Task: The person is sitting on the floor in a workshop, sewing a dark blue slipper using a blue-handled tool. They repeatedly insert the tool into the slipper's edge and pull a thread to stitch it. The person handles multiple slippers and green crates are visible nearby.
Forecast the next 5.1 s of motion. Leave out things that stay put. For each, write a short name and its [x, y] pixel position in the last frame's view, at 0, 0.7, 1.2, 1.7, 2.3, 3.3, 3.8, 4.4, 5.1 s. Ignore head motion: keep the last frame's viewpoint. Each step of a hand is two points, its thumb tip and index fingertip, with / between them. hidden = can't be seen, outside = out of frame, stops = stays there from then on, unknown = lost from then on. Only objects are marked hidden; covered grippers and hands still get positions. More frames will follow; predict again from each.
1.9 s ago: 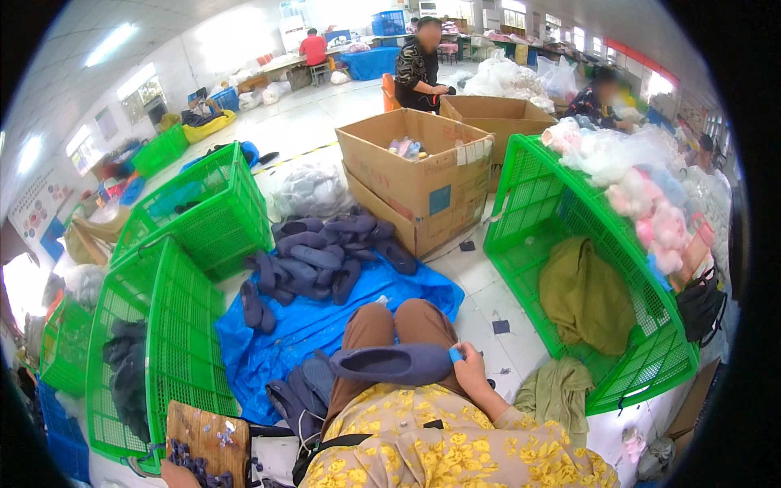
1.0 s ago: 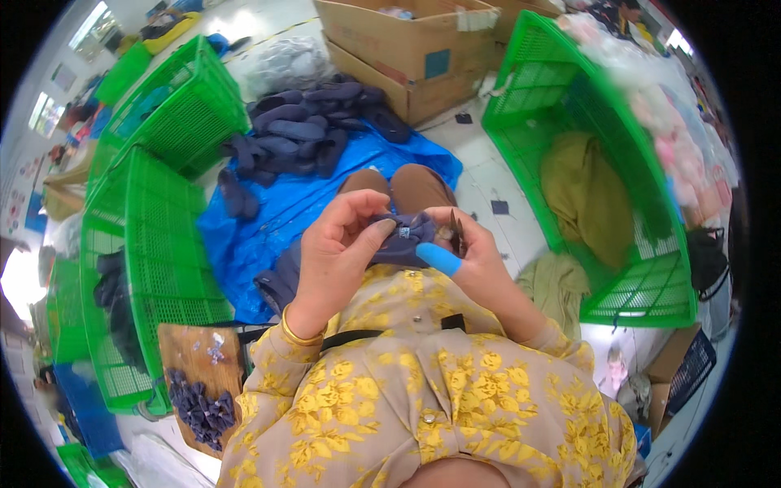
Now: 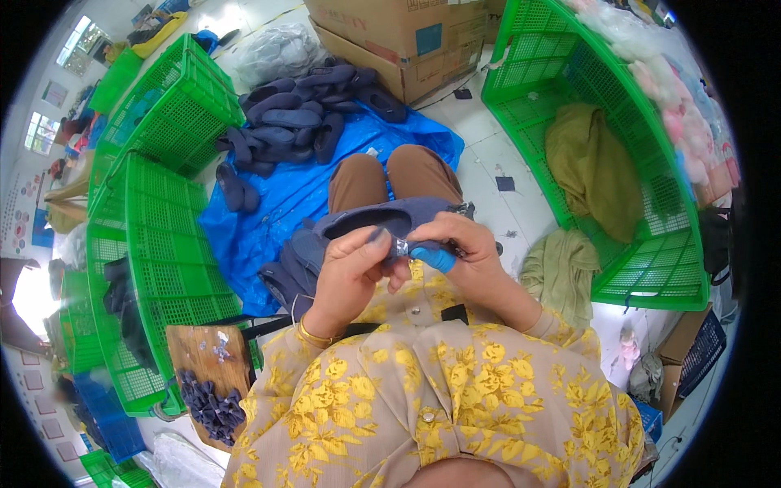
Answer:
small dark blue fabric bow: [400, 248] [394, 269] [397, 287] [399, 293] [412, 310] [418, 312] [420, 304] [402, 271] [432, 258]
black thread snips: [459, 213] [464, 259] [467, 293] [464, 306] [471, 301] hidden hidden [433, 278] hidden
left hand: [384, 238]/[404, 249] [388, 275]/[392, 258] [384, 291]/[389, 283] [380, 297]/[390, 291] [402, 306]/[409, 297] [411, 310]/[411, 302] [408, 298]/[410, 293] [399, 270]/[403, 275] [343, 291]/[346, 297]
right hand: [419, 251]/[414, 236] [451, 264]/[432, 251] [464, 291]/[426, 274] [465, 299]/[427, 283] [468, 309]/[428, 296] [455, 325]/[424, 301] [451, 312]/[425, 291] [441, 276]/[420, 260] [453, 254]/[448, 242]

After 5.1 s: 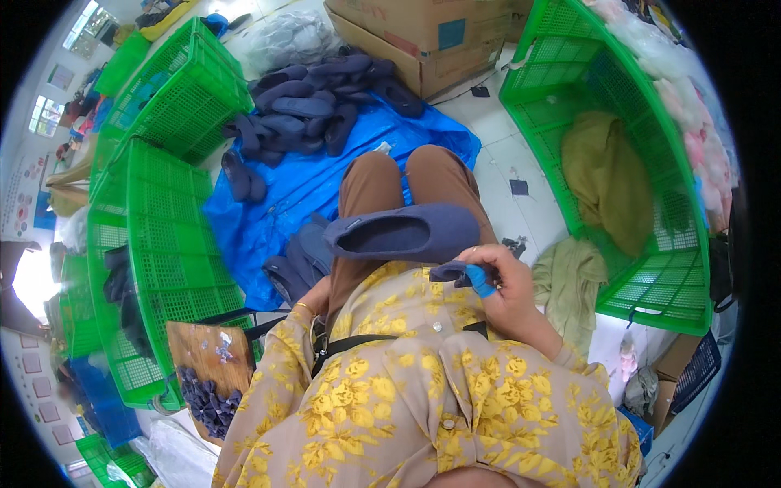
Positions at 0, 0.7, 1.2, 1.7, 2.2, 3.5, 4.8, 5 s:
small dark blue fabric bow: [451, 273] [434, 277] [436, 289] [434, 287] [444, 282] [440, 245] [433, 255] [432, 255]
left hand: [349, 291]/[352, 297] [429, 283]/[434, 270] [427, 283]/[429, 279] [423, 281]/[424, 283] [435, 272]/[430, 281] [425, 240]/[427, 244] [427, 242]/[427, 251] [425, 243]/[426, 250]
right hand: [473, 271]/[470, 259] [455, 280]/[452, 266] [450, 277]/[453, 270] [526, 216]/[514, 214] [490, 268]/[488, 250] [450, 251]/[450, 250] [457, 272]/[447, 258] [452, 273]/[445, 255]

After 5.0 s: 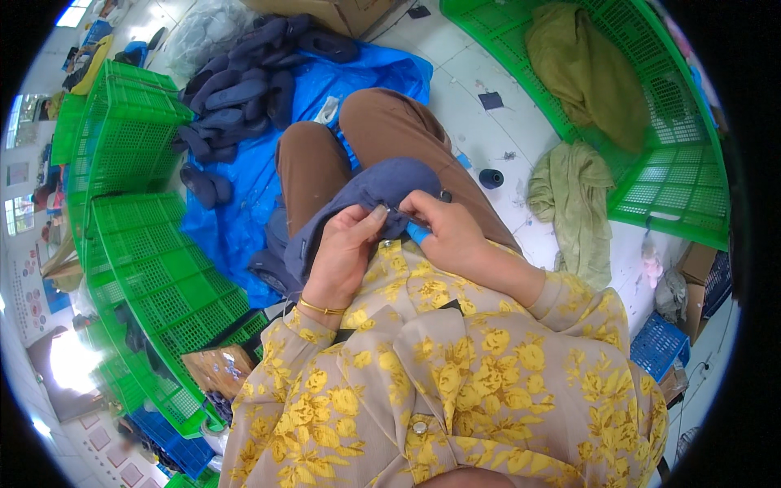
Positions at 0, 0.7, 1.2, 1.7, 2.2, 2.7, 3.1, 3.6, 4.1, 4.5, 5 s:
small dark blue fabric bow: [392, 218] [392, 219] [397, 223] [398, 219] [396, 218] [397, 220] [401, 222] [411, 219] [414, 211] [415, 204] [412, 199]
black thread snips: hidden hidden hidden [485, 117] [453, 176] [427, 222] hidden hidden hidden [434, 186] hidden
left hand: [379, 208]/[383, 216] [377, 209]/[389, 204] [390, 215]/[401, 216] [394, 210]/[405, 208] [387, 210]/[401, 198] [384, 210]/[395, 204] [389, 212]/[399, 203] [403, 212]/[399, 216] [401, 214]/[401, 215] [397, 206]/[405, 209] [397, 204]/[405, 208]
right hand: [423, 231]/[409, 214] [416, 225]/[410, 203] [405, 204]/[397, 189] [469, 105]/[462, 103] [440, 208]/[422, 192] [433, 225]/[408, 203] [425, 221]/[413, 211] [433, 223]/[430, 219] [438, 203]/[421, 197] [444, 187]/[416, 187] [426, 187]/[414, 168]

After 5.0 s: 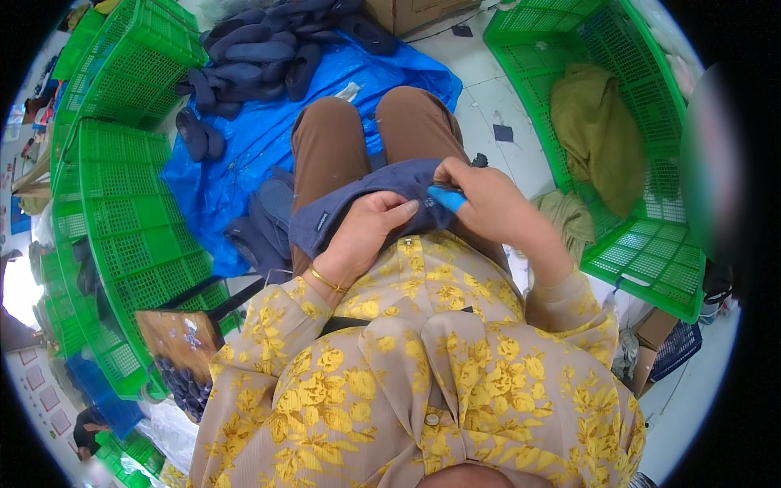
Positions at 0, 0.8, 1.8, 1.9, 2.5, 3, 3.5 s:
dark blue slipper: [375, 193] [366, 196] [327, 161] [342, 166] [342, 177] [345, 177] [349, 177]
small dark blue fabric bow: [431, 205] [409, 217] [368, 236] [364, 238] [349, 236] [354, 243] [355, 243]
left hand: [415, 206]/[420, 212] [414, 211]/[424, 206] [343, 239]/[334, 216] [348, 243]/[343, 222] [342, 244]/[334, 233] [342, 246]/[336, 237] [344, 247]/[339, 237]
right hand: [448, 197]/[441, 176] [430, 211]/[414, 200] [398, 186]/[388, 180] [407, 178]/[398, 173] [386, 230]/[366, 220] [399, 234]/[368, 228] [382, 234]/[361, 230]

